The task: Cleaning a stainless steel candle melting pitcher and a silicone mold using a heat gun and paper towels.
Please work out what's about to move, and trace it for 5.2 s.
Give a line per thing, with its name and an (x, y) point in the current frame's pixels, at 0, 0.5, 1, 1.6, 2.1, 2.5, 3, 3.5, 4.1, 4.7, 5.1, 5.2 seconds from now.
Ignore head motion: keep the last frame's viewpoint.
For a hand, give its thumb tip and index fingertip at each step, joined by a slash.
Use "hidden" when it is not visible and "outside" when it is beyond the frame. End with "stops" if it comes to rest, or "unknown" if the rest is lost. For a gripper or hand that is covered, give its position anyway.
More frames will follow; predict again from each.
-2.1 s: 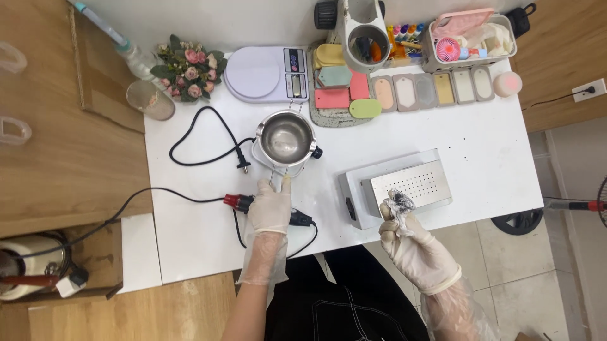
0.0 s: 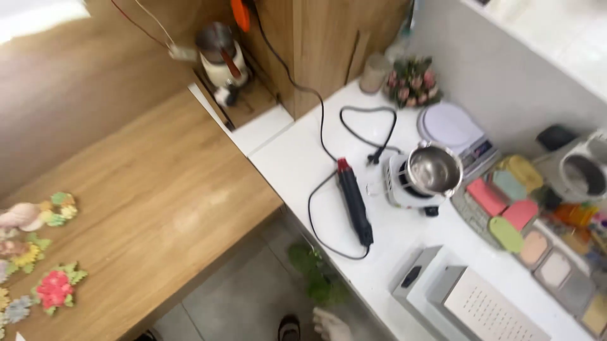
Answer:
clean white paper towel: hidden (118, 67) (118, 67) (204, 139) (210, 147) (219, 102) (215, 116) (258, 95) (356, 131) (407, 238) (435, 263) (438, 270)
round translucent silicone mold: hidden (139, 69) (139, 69) (139, 69) (139, 69) (153, 76) (167, 83) (178, 88) (195, 70) hidden hidden hidden

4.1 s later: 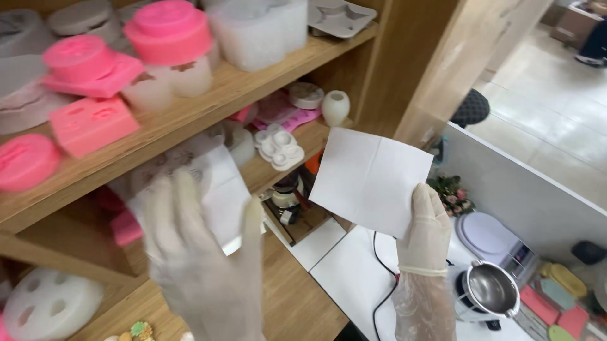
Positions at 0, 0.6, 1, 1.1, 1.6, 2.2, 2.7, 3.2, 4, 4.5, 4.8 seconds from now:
stainless steel melting pitcher: (491, 289) (491, 289) (491, 289) (491, 289) (491, 289) (491, 289) (491, 289) (491, 289) (494, 291) (511, 297) (507, 290)
black heat gun with red nozzle: (439, 315) (439, 315) (439, 315) (439, 315) (439, 315) (439, 315) (439, 315) (443, 326) outside outside outside
clean white paper towel: (370, 182) (466, 321) outside outside outside outside outside (401, 293) hidden hidden hidden
left hand: (274, 215)/(199, 184) (445, 322)/(443, 291) outside outside outside outside (436, 320)/(436, 317) (421, 272)/(412, 282) (449, 310)/(448, 303) (460, 297)/(455, 296) (461, 301)/(454, 302)
right hand: (422, 192)/(409, 186) (497, 328)/(486, 322) outside outside outside outside outside outside outside outside outside

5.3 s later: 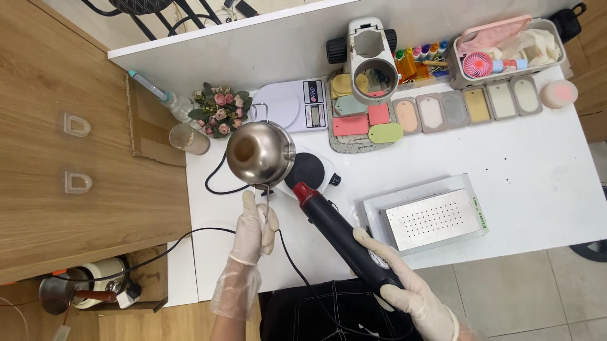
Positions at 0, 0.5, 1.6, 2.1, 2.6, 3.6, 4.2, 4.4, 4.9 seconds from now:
stainless steel melting pitcher: (260, 153) (264, 159) (257, 169) (246, 165) (249, 165) (253, 164) (256, 167) stops
black heat gun with red nozzle: (348, 242) (335, 245) (294, 264) (289, 267) (268, 269) (270, 261) (261, 266) (265, 267) (258, 270)
clean white paper towel: (264, 218) (262, 220) (270, 222) (247, 220) (262, 219) hidden hidden hidden hidden
left hand: (244, 193)/(271, 225) (246, 189)/(267, 224) (253, 194)/(278, 227) (233, 192)/(256, 229) (244, 195)/(270, 231) (250, 198)/(275, 231) (250, 201)/(275, 234) stops
right hand: (383, 293)/(361, 237) (376, 282)/(353, 232) (351, 283)/(341, 231) (351, 281)/(340, 231) (323, 269)/(315, 236) (323, 266)/(317, 230) (313, 269)/(306, 234) (318, 269)/(312, 231) (311, 273)/(305, 234)

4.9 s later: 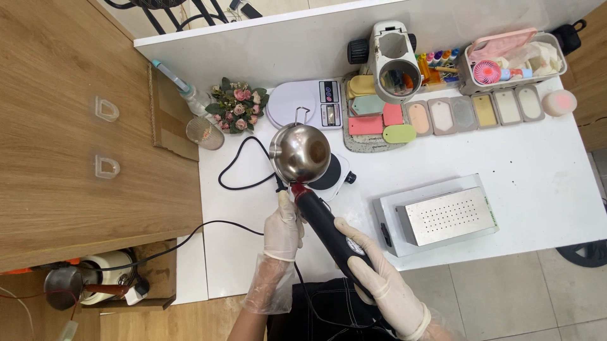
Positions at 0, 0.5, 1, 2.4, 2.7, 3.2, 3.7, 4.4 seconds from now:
stainless steel melting pitcher: (301, 153) (294, 156) (289, 161) stops
black heat gun with red nozzle: (334, 240) (355, 239) (372, 233) (369, 240) (357, 240) (340, 252) (322, 246) (369, 246)
clean white paper towel: hidden (291, 213) (284, 218) (279, 219) (283, 218) hidden hidden (286, 217)
left hand: (281, 193)/(302, 225) (270, 193)/(302, 224) (261, 195)/(295, 223) (260, 196)/(288, 229) (265, 196)/(292, 229) (277, 200)/(291, 231) (280, 205)/(284, 222) (271, 193)/(297, 227)
right hand: (350, 258)/(337, 223) (358, 259)/(350, 223) (363, 258)/(355, 213) (373, 250)/(361, 207) (358, 259)/(350, 212) (350, 270)/(337, 218) (339, 268)/(337, 222) (376, 264)/(371, 237)

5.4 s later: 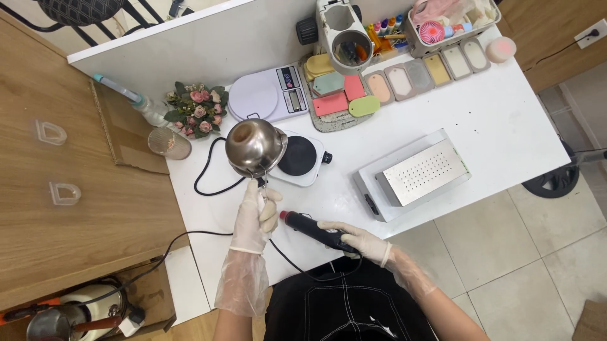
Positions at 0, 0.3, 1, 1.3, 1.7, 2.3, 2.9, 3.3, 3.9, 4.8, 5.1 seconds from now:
stainless steel melting pitcher: (255, 147) (246, 142) (236, 143) (248, 141) (270, 132) (273, 130) (280, 122) (264, 118) (272, 103) (261, 103) (267, 105)
black heat gun with red nozzle: (321, 233) (310, 223) (275, 228) stops
clean white paper towel: (262, 204) (279, 209) (289, 188) (298, 163) (241, 137) (284, 165) (294, 145) (288, 159) (336, 148) (302, 143) (299, 151)
left hand: (247, 178)/(276, 198) (268, 175)/(292, 176) (277, 167)/(290, 168) (279, 177)/(286, 185) (291, 193)/(290, 187) (279, 190)/(292, 208) (286, 183)/(301, 205) (283, 185)/(300, 205) (291, 182)/(312, 206) (289, 179)/(309, 196) (297, 181)/(315, 198)
right hand: (339, 237)/(321, 225) (329, 229)/(321, 213) (293, 207)/(301, 193) (308, 180)/(313, 167) (269, 163)/(243, 143) (316, 170)/(289, 163) (310, 163)/(297, 149) (305, 178)/(283, 158) (355, 157)/(342, 136) (304, 157)/(302, 147) (302, 151)/(306, 147)

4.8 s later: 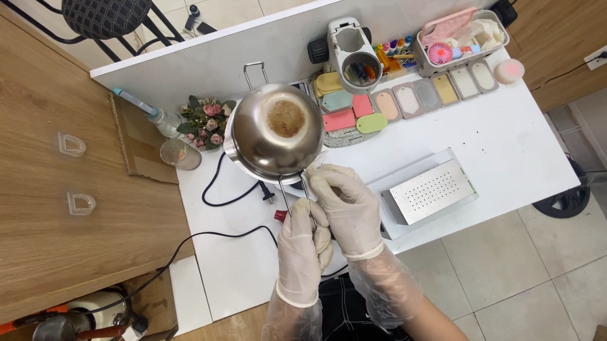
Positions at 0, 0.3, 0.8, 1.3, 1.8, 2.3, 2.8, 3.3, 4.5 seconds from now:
stainless steel melting pitcher: (276, 132) (281, 134) (280, 129) (282, 136) (281, 136) (283, 143) (299, 139) (300, 142) (302, 133)
clean white paper towel: (315, 170) (311, 178) (319, 163) (318, 171) (320, 169) (321, 174) (328, 179) (329, 178) (314, 175)
left hand: (302, 206)/(322, 223) (310, 208)/(327, 224) (309, 206)/(322, 223) (309, 207)/(322, 228) (308, 207)/(322, 231) (309, 209)/(323, 233) (325, 209)/(333, 216) (327, 212)/(330, 207) (327, 208)/(321, 195)
right hand: (317, 185)/(314, 174) (315, 178)/(318, 173) (313, 173)/(318, 173) (315, 176)/(321, 175) (314, 178)/(322, 177) (317, 180)/(324, 179) (313, 189)/(323, 189) (314, 188)/(325, 187) (307, 186)/(311, 180)

